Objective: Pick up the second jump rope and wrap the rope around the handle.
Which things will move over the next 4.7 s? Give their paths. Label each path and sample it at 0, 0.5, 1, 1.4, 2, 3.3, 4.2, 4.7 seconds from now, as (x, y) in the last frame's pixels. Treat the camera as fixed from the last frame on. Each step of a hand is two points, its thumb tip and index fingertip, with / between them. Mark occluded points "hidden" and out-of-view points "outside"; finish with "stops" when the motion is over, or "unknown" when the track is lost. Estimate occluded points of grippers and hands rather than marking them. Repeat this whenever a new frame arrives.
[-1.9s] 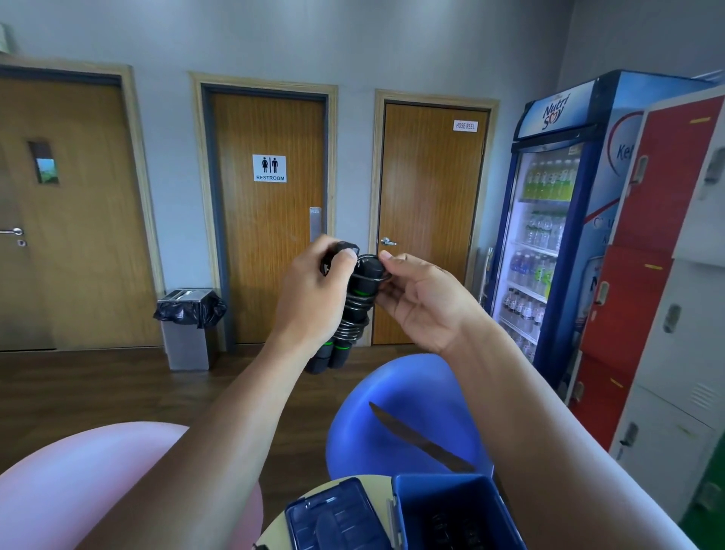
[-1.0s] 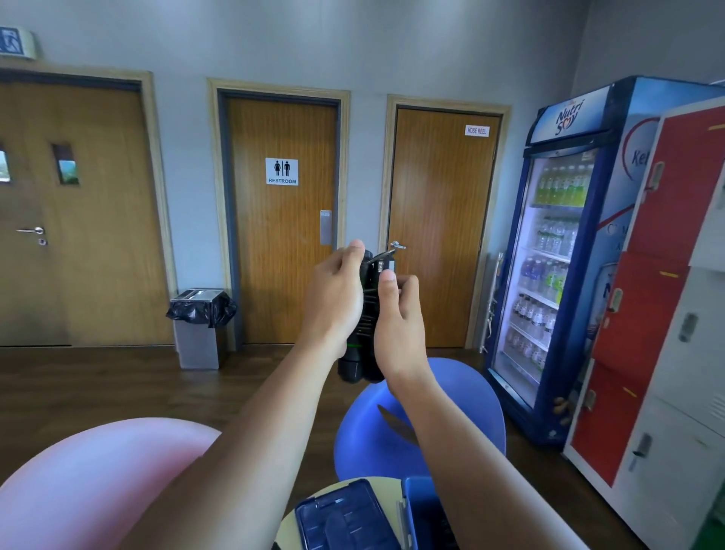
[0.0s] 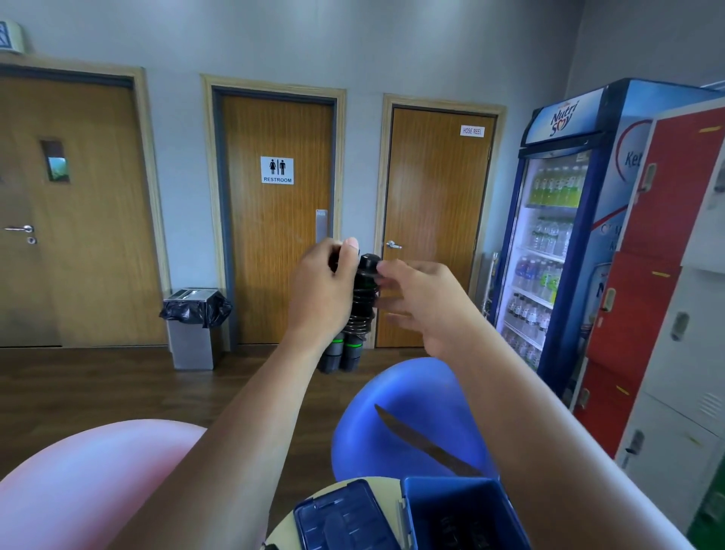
black jump rope with green bands: (356, 308) (359, 312) (358, 311) (354, 311) (369, 314) (379, 297) (378, 306) (368, 309)
left hand: (349, 237)/(354, 263) (356, 245)/(357, 269) (350, 244)/(357, 267) (359, 253)/(361, 267) (358, 255)/(364, 266) (370, 238)/(377, 245) (374, 259)/(382, 252) (350, 260)/(366, 252)
right hand: (374, 260)/(370, 276) (389, 257)/(383, 270) (375, 261)/(375, 266) (374, 263)/(376, 264) (391, 271)/(376, 247) (406, 267)/(359, 286) (414, 264)/(354, 282) (385, 273)/(340, 295)

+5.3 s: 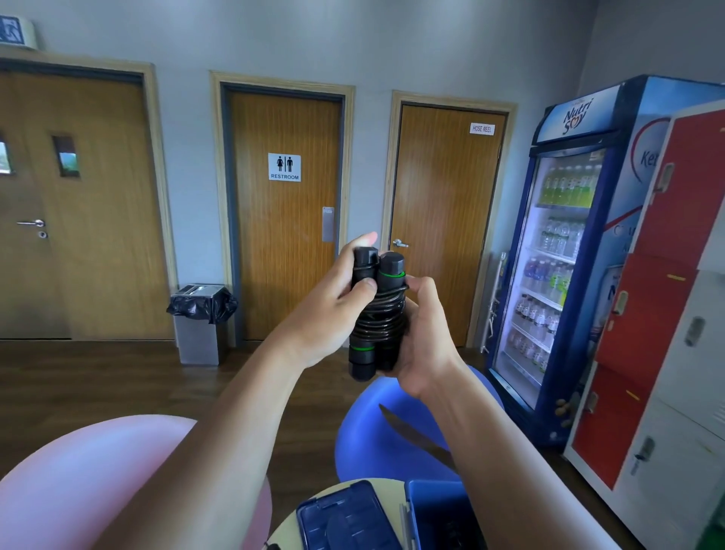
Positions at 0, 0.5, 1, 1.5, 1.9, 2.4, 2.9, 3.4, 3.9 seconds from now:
black jump rope with green bands: (379, 312) (378, 317) (376, 321) (378, 297) (378, 287) (383, 291) (391, 272) (400, 284) (392, 292)
left hand: (373, 279)/(381, 238) (375, 258)/(391, 239) (377, 279)/(395, 248) (377, 260)/(384, 249) (382, 245)/(393, 239) (383, 237)/(392, 237) (383, 236)/(402, 221) (388, 219)/(390, 244) (385, 237)/(391, 248)
right hand: (401, 282)/(363, 293) (406, 285)/(363, 296) (398, 292)/(360, 302) (415, 263)/(394, 250) (399, 245)/(385, 237) (400, 255)/(384, 243) (409, 234)/(392, 233) (418, 237)/(395, 257) (411, 239)/(385, 255)

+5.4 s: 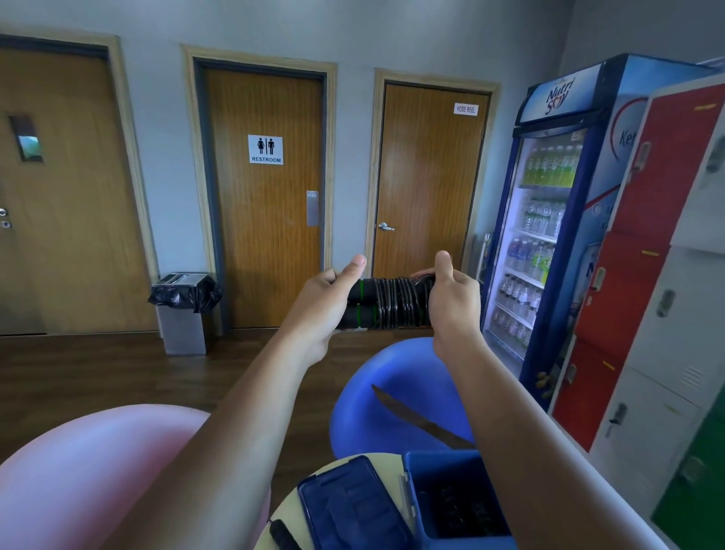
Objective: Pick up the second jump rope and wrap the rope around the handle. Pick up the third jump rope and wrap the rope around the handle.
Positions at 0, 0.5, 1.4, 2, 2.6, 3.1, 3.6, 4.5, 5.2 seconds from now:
black jump rope with green bands: (391, 303) (388, 348) (454, 421) (453, 445) (456, 444) (449, 453) (435, 513) (429, 493) (430, 516)
left hand: (367, 245)/(361, 284) (349, 319)/(352, 325) (442, 403)/(438, 387) (431, 407)/(434, 421) (428, 416)/(435, 428) (437, 432)/(427, 434) (438, 481)/(424, 472) (423, 523)/(429, 490) (425, 490)/(424, 481)
right hand: (445, 251)/(410, 280) (409, 331)/(400, 346) (465, 418)/(460, 429) (474, 423)/(458, 436) (468, 413)/(457, 432) (458, 437)/(455, 448) (497, 467)/(492, 459) (512, 478)/(504, 458) (488, 489)/(485, 492)

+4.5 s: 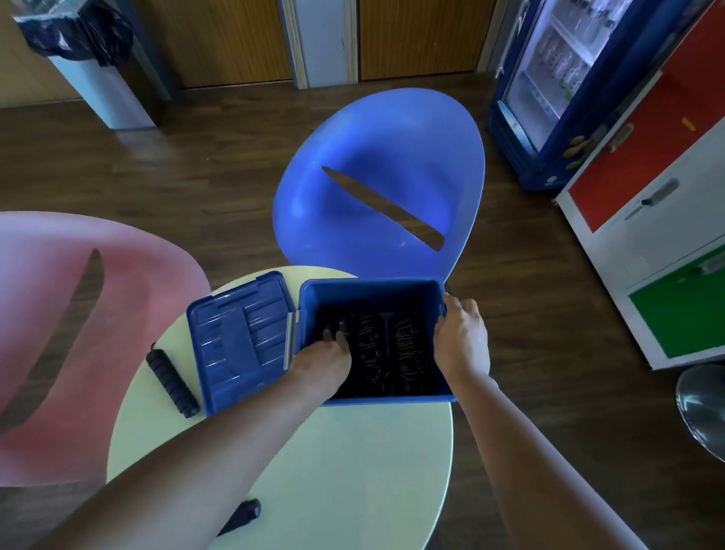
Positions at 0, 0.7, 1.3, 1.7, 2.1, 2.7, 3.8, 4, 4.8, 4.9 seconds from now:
black jump rope with green bands: (332, 331) (327, 357) (327, 357) (327, 357) (327, 357) hidden hidden hidden hidden hidden
black jump rope with blue bands: (240, 515) (240, 515) (240, 515) (231, 512) (221, 493) (72, 396) hidden hidden hidden hidden
left hand: (316, 365)/(337, 324) (307, 345)/(314, 327) (141, 433)/(163, 399) (136, 408)/(171, 385) (137, 418)/(146, 408) outside unknown
right hand: (450, 320)/(448, 291) (395, 350)/(394, 349) (219, 517)/(222, 482) (229, 528)/(234, 490) (205, 521)/(211, 498) (24, 436)/(30, 424) unknown

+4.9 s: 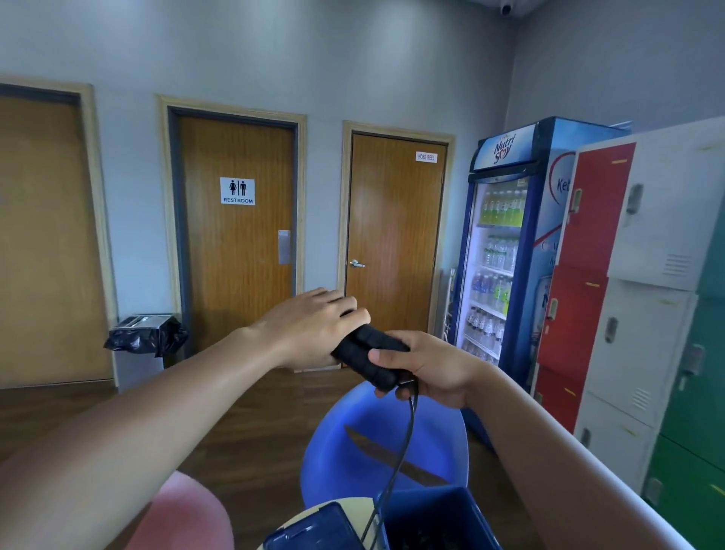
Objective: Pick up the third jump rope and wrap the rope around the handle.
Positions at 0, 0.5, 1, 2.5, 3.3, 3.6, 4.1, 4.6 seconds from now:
black jump rope with blue bands: (366, 346) (369, 320) (375, 320) (396, 337) (381, 264) (380, 270) (425, 303) (421, 237)
left hand: (348, 349)/(363, 321) (352, 337)/(351, 321) (367, 347)/(358, 340) (402, 316)/(401, 341) (374, 264)/(368, 269) (378, 287)/(373, 262) (403, 318)/(417, 286) (400, 225)/(404, 240)
right hand: (366, 355)/(362, 359) (410, 330)/(411, 340) (415, 310)/(406, 318) (425, 312)/(424, 321) (413, 327)/(399, 326) (423, 295)/(428, 317) (441, 256)/(444, 270) (442, 277)/(420, 293)

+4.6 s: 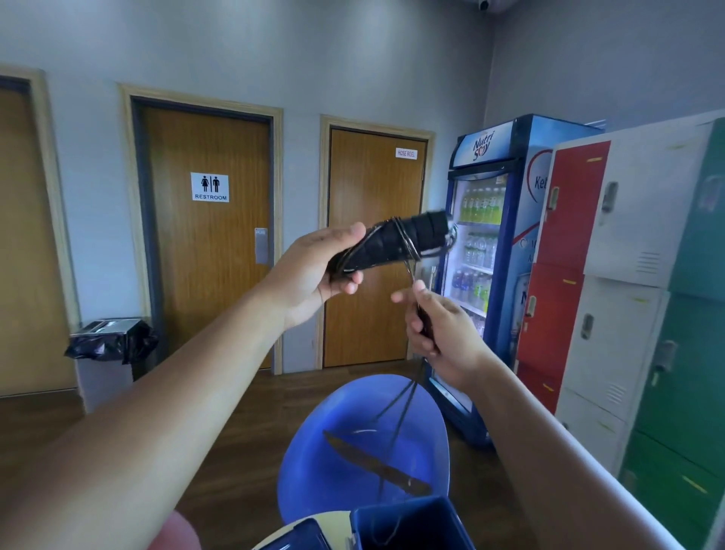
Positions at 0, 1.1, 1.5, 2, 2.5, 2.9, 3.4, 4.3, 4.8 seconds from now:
black jump rope with blue bands: (389, 244) (401, 343) (377, 255) (365, 255) (359, 329) (391, 317) (356, 290) (374, 277) (345, 330)
left hand: (367, 229)/(373, 245) (384, 308)/(379, 303) (342, 230)/(363, 253) (344, 236)/(339, 253) (360, 316)/(347, 299) (370, 282)/(369, 289) (356, 279)/(325, 275) (349, 252)/(348, 264) (359, 319)/(333, 302)
right hand: (417, 285)/(393, 304) (394, 287)/(422, 314) (413, 285)/(404, 310) (379, 322)/(370, 336) (403, 298)/(400, 307) (395, 299)/(390, 324) (360, 352)/(348, 371) (374, 339)/(359, 352) (372, 345)/(381, 357)

